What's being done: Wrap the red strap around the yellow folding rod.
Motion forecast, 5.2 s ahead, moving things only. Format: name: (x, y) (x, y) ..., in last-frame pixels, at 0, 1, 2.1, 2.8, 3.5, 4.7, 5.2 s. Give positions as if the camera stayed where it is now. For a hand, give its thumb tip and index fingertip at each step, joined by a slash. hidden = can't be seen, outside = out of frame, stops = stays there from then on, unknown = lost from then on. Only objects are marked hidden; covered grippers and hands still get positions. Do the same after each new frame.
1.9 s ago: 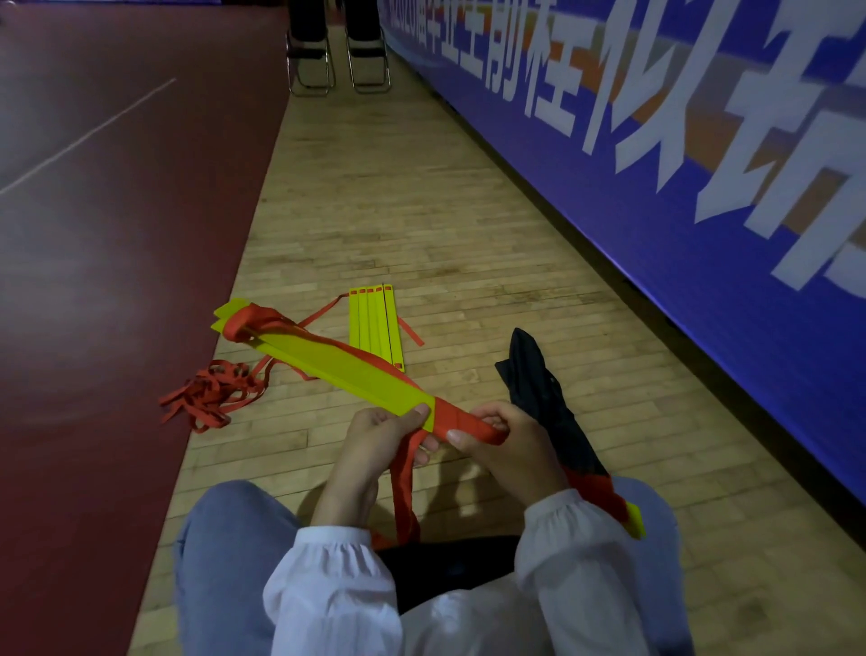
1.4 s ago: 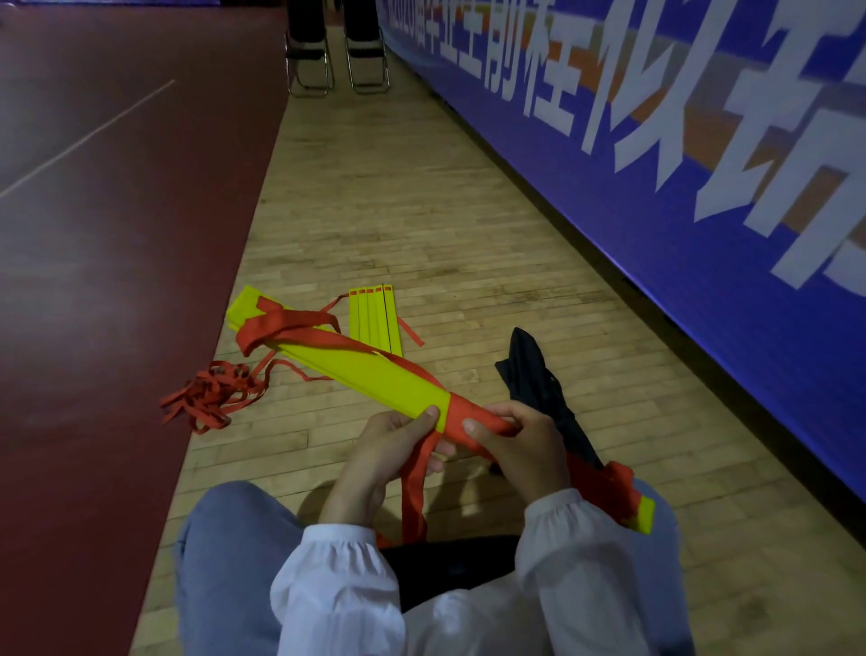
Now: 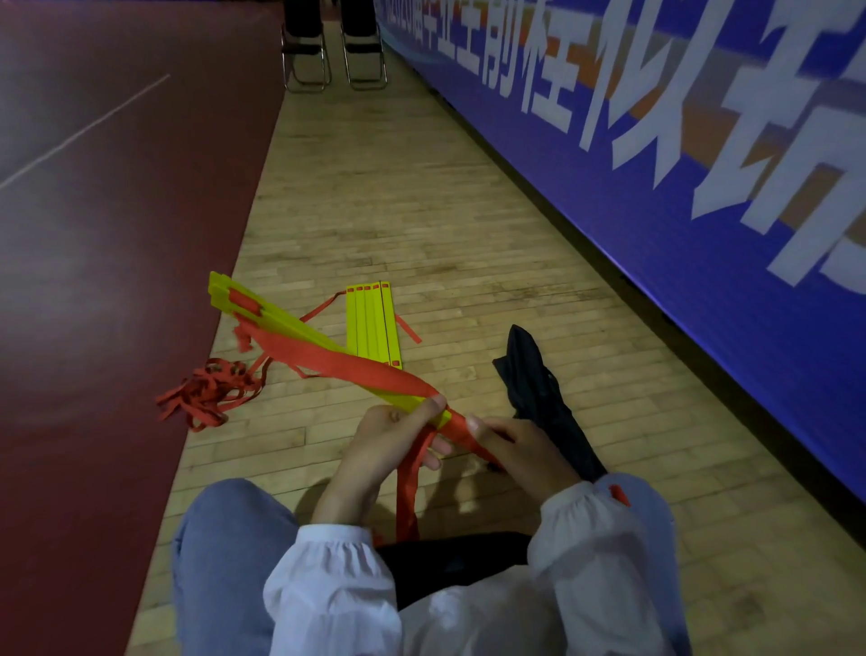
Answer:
yellow folding rod with red strap: (436, 413) (433, 403) (448, 400) (427, 400) (432, 391) (449, 401) (441, 415)
left hand: (445, 394)/(451, 430) (423, 389)/(435, 419) (423, 378)/(441, 426) (426, 379)/(435, 416) (425, 370)/(438, 416) (427, 397)/(442, 421) (414, 367)/(431, 420)
right hand: (466, 419)/(460, 442) (446, 420)/(466, 403) (460, 413)/(475, 401) (465, 401)/(466, 438) (468, 405)/(466, 402) (464, 413)/(477, 405) (449, 426)/(470, 419)

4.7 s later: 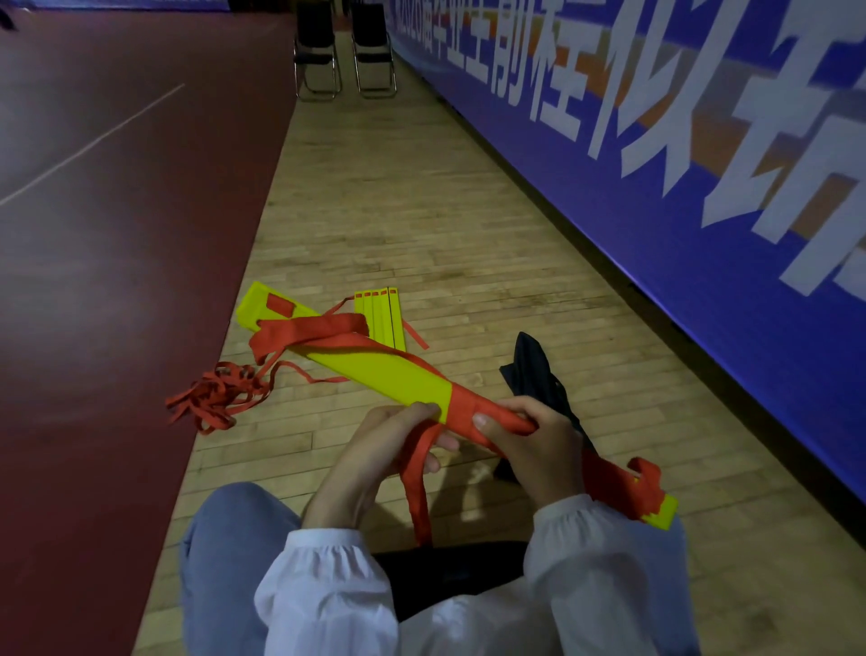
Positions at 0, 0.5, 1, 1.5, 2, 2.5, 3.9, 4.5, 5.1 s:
yellow folding rod with red strap: (459, 408) (450, 422) (452, 425) (460, 414) (466, 423) (474, 416) (463, 420) (471, 425) (483, 425)
left hand: (436, 404)/(451, 428) (424, 374)/(440, 427) (430, 389)/(440, 422) (434, 378)/(447, 427) (430, 406)/(446, 425) (440, 406)/(459, 432) (430, 377)/(447, 419) (417, 405)/(438, 426) (431, 415)/(448, 431)
right hand: (474, 420)/(486, 413) (458, 433)/(479, 426) (470, 416)/(467, 449) (467, 412)/(474, 430) (464, 431)/(477, 421) (482, 418)/(489, 421) (466, 421)/(466, 432) (461, 436)/(479, 418) (482, 430)/(493, 427)

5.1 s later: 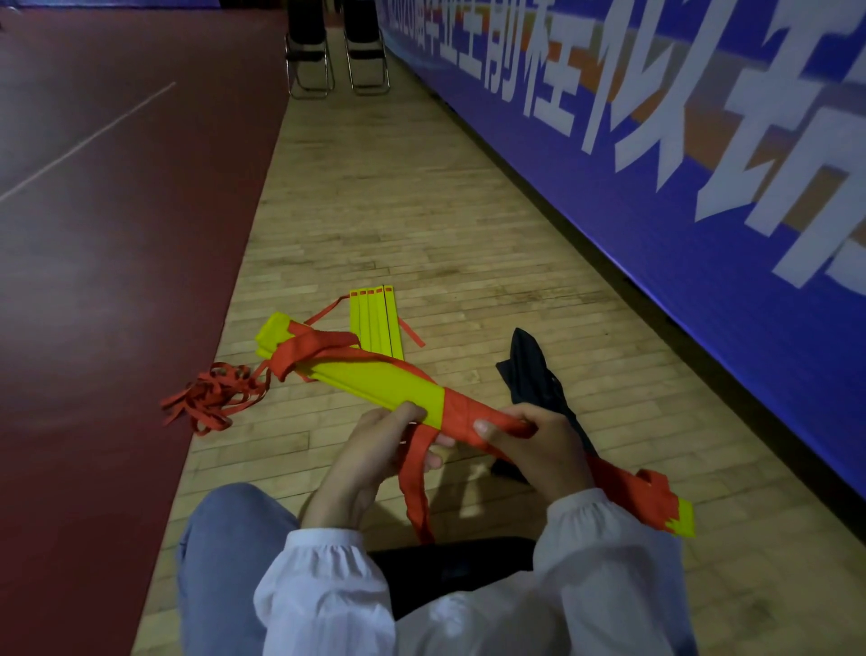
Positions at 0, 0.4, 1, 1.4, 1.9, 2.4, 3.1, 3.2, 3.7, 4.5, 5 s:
yellow folding rod with red strap: (476, 422) (481, 427) (470, 428) (472, 431) (487, 417) (473, 416) (488, 416) (493, 417) (481, 424) (463, 420) (475, 423)
left hand: (424, 413)/(441, 428) (430, 389)/(442, 437) (413, 391)/(434, 425) (426, 393)/(444, 426) (431, 379)/(447, 425) (417, 395)/(437, 416) (430, 394)/(449, 425) (426, 390)/(448, 428) (421, 379)/(438, 420) (426, 374)/(439, 413) (416, 388)/(436, 420)
right hand: (475, 427)/(487, 424) (471, 433)/(494, 426) (457, 437)/(480, 434) (473, 414)/(494, 463) (482, 413)/(488, 423) (465, 426)/(478, 410) (477, 417)/(498, 421) (480, 417)/(503, 420) (464, 429)/(492, 427) (479, 414)/(476, 450) (464, 427)/(480, 412)

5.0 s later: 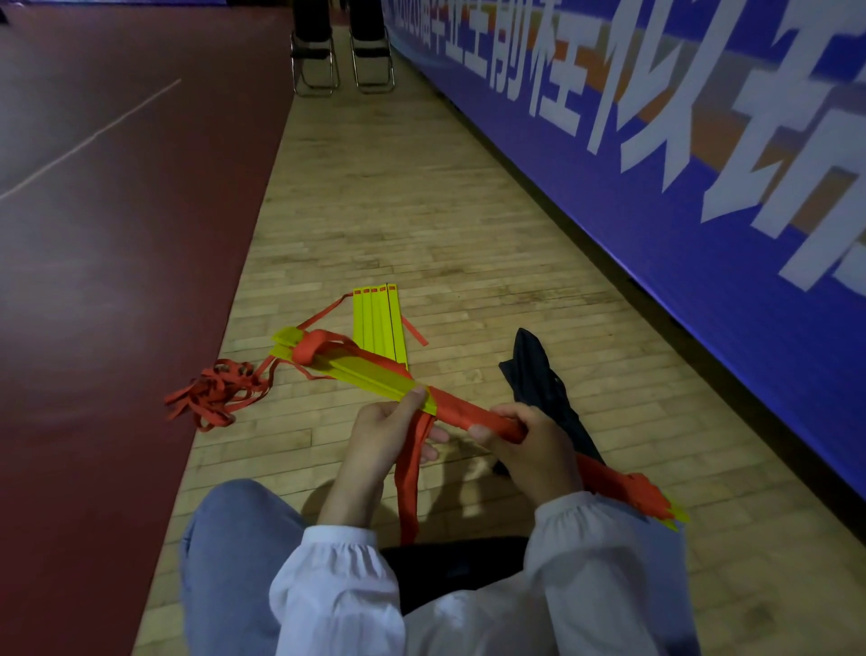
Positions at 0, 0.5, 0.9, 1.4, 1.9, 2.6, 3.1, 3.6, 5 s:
yellow folding rod with red strap: (480, 422) (488, 425) (490, 422) (497, 427) (489, 435) (497, 428) (491, 427) (492, 432) (488, 444)
left hand: (422, 386)/(442, 419) (424, 395)/(448, 429) (421, 381)/(438, 428) (416, 369)/(426, 421) (411, 384)/(427, 418) (414, 363)/(445, 420) (416, 389)/(416, 425) (421, 390)/(424, 425) (430, 380)/(435, 422)
right hand: (469, 426)/(485, 411) (490, 414)/(492, 424) (484, 416)/(498, 423) (480, 420)/(501, 420) (473, 436)/(494, 436) (478, 421)/(481, 426) (465, 439)/(481, 414) (477, 429)/(482, 433) (481, 423)/(476, 455)

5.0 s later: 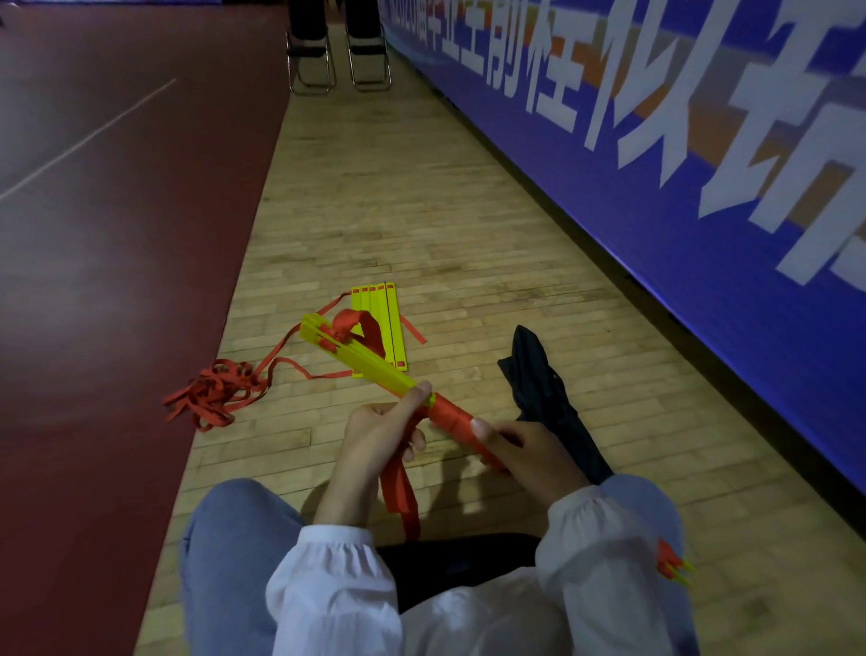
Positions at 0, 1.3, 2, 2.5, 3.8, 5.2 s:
yellow folding rod with red strap: (484, 441) (493, 439) (487, 452) (499, 447) (508, 447) (511, 465)
left hand: (427, 378)/(432, 420) (429, 392)/(436, 432) (424, 391)/(429, 416) (440, 386)/(449, 412) (433, 396)/(441, 427) (431, 386)/(435, 421)
right hand: (477, 420)/(474, 452) (471, 429)/(482, 428) (460, 420)/(475, 438) (473, 416)/(471, 455) (469, 416)/(477, 425) (461, 421)/(460, 445)

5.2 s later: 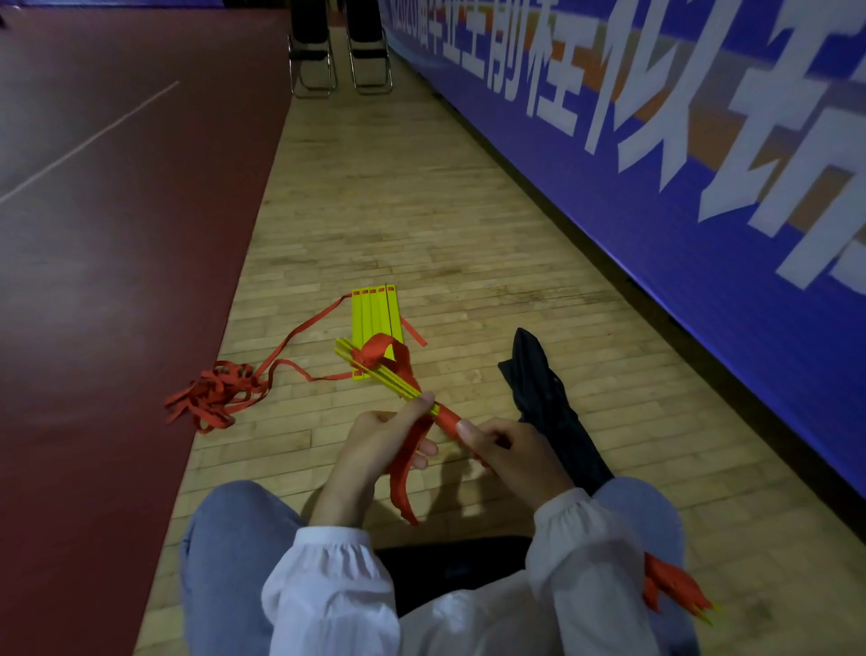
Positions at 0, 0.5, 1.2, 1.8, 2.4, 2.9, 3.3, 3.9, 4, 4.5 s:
yellow folding rod with red strap: (511, 468) (512, 476) (529, 479) (526, 494) (528, 490) (525, 475) (515, 484) (518, 474) (518, 477) (519, 492)
left hand: (432, 388)/(436, 424) (417, 417)/(431, 440) (442, 396)/(446, 429) (431, 397)/(434, 420) (383, 360)/(441, 417) (429, 391)/(430, 426) (415, 412)/(423, 437) (417, 398)/(407, 401) (413, 388)/(414, 411) (412, 394)/(413, 424)
right hand: (462, 424)/(461, 448) (450, 433)/(457, 439) (454, 436)/(475, 434) (443, 438)/(468, 444) (456, 435)/(478, 470) (462, 422)/(461, 457) (464, 423)/(465, 457) (465, 438)/(479, 441) (459, 447)/(479, 444) (446, 445)/(470, 456)

